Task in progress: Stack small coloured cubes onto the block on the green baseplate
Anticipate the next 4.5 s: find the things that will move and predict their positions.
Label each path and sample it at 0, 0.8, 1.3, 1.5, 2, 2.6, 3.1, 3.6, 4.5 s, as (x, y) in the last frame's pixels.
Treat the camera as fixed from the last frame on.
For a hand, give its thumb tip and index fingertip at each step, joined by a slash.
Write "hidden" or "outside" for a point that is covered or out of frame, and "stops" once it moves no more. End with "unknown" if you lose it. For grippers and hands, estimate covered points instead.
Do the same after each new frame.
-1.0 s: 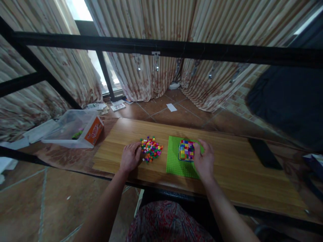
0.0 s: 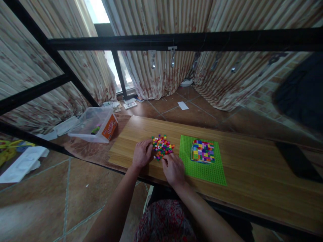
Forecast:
small red cube: hidden (174, 168) (209, 149) (205, 147) (204, 146) hidden hidden hidden hidden
small blue cube: hidden hidden hidden hidden hidden hidden hidden (180, 164) (209, 149)
left hand: (152, 145)/(153, 142) (175, 166)/(172, 173) (178, 165)/(176, 167) (176, 165)/(177, 165) (177, 166)/(177, 166) (176, 166)/(178, 167) (176, 166)/(177, 166) (181, 164)/(181, 164) (184, 162)/(181, 167)
right hand: (164, 159)/(163, 161) (175, 169)/(173, 173) (211, 150)/(206, 151) (206, 149)/(201, 149) (205, 149)/(201, 147) (207, 144)/(208, 145) (206, 145)/(207, 144) (211, 152)/(206, 151) (210, 151)/(206, 152)

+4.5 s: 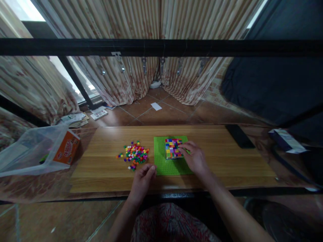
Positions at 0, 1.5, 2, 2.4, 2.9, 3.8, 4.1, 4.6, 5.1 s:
small dark cube: hidden hidden hidden hidden hidden (148, 164) (174, 154) (178, 145) (177, 144)
left hand: (157, 167)/(156, 171) (150, 169)/(150, 169) (150, 169)/(150, 168) (131, 172)/(131, 170) (131, 174)/(131, 166) (133, 169)/(132, 165) stops
right hand: (179, 148)/(177, 149) (177, 143)/(179, 141) (175, 144)/(178, 142) (179, 146)/(177, 146) (147, 163)/(143, 164) (149, 165)/(147, 168) (175, 154)/(173, 154) (178, 146)/(178, 145) (177, 146)/(180, 145)

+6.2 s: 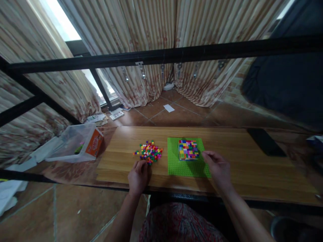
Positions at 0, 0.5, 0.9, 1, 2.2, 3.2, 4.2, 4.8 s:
small white cube: hidden (149, 163) (165, 158) (170, 156) (180, 145) hidden hidden hidden
left hand: (145, 164)/(147, 163) (148, 163)/(149, 160) (167, 157)/(165, 158) (172, 155)/(170, 157) (179, 147)/(179, 142) (179, 146)/(177, 143) (165, 151)/(165, 149) (139, 160)/(141, 157)
right hand: (202, 153)/(203, 154) (218, 162)/(217, 164) (216, 162)/(214, 163) (217, 162)/(214, 163) (217, 162)/(213, 163) (216, 162)/(213, 163) (215, 163)/(213, 164) (215, 164)/(214, 164)

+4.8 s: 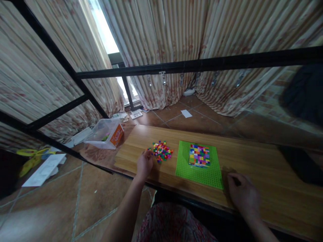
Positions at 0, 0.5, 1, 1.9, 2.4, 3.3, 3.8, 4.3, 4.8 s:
small orange cube: hidden hidden hidden (186, 151) (191, 149) stops
left hand: (151, 155)/(153, 154) (153, 145)/(156, 144) (156, 145)/(158, 146) (185, 152)/(188, 154) (189, 150)/(192, 153) (189, 152)/(192, 152) (186, 151)/(191, 148) (188, 151)/(191, 151) (190, 151)/(194, 152)

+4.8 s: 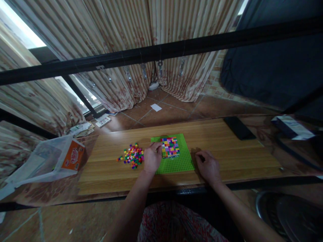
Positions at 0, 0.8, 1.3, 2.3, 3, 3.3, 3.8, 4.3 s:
left hand: (161, 147)/(164, 147) (162, 143)/(162, 143) (162, 144)/(162, 142) (132, 173)/(134, 170) (133, 170)/(136, 166) (136, 168)/(138, 166) (136, 166)/(139, 163) (137, 161)/(137, 159)

